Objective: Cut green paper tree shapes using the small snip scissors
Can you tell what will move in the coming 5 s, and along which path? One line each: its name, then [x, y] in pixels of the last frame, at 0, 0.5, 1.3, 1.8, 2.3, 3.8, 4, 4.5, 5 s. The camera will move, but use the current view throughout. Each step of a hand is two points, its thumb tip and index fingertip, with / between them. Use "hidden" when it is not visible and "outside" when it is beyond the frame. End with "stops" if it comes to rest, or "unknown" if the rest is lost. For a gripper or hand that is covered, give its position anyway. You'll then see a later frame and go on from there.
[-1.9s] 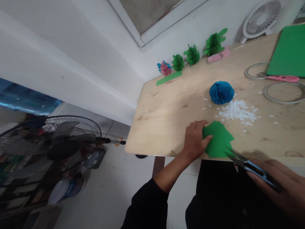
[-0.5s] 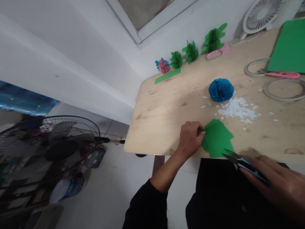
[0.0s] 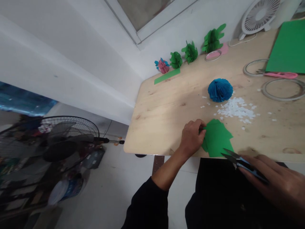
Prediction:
black and blue snip scissors: [243, 164] [243, 164] [243, 165] [243, 164] [243, 164] [261, 162] [258, 161] [245, 162] [234, 163]
left hand: [203, 131]/[206, 128] [208, 133]/[210, 125] [209, 134]/[212, 128] [210, 135]/[212, 126] [214, 136]/[212, 124] [203, 132]/[201, 133] [203, 132]/[201, 133] [216, 134]/[218, 121] [220, 139]/[224, 123]
right hand: [258, 176]/[239, 164] [258, 177]/[239, 167] [257, 176]/[237, 160] [254, 174]/[239, 159] [255, 174]/[238, 162] [284, 172]/[255, 155] [280, 171]/[251, 156] [253, 166]/[243, 154] [235, 164]/[231, 156]

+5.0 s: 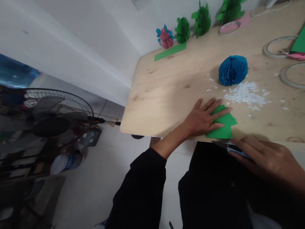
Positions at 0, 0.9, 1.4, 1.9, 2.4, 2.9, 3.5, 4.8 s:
black and blue snip scissors: [234, 149] [227, 148] [218, 157] [269, 142] [259, 131] [253, 124] [248, 122] [242, 126]
left hand: [221, 126]/[228, 110] [223, 126]/[229, 111] [223, 126]/[229, 111] [215, 120]/[211, 111] [210, 120]/[206, 112] [208, 119]/[206, 114] [210, 119]/[208, 112] [205, 116]/[205, 116]
right hand: [235, 149]/[232, 142] [226, 147]/[226, 143] [224, 155]/[221, 151] [267, 147]/[263, 133] [262, 137]/[257, 130] [256, 128]/[253, 120] [251, 127]/[247, 118] [248, 129]/[240, 121]

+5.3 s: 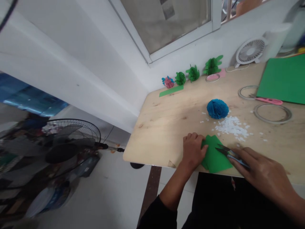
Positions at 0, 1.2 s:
black and blue snip scissors: [232, 155] [241, 148]
left hand: [207, 146]/[205, 141] [221, 174]/[216, 147]
right hand: [233, 159]/[230, 150] [243, 154]/[237, 146]

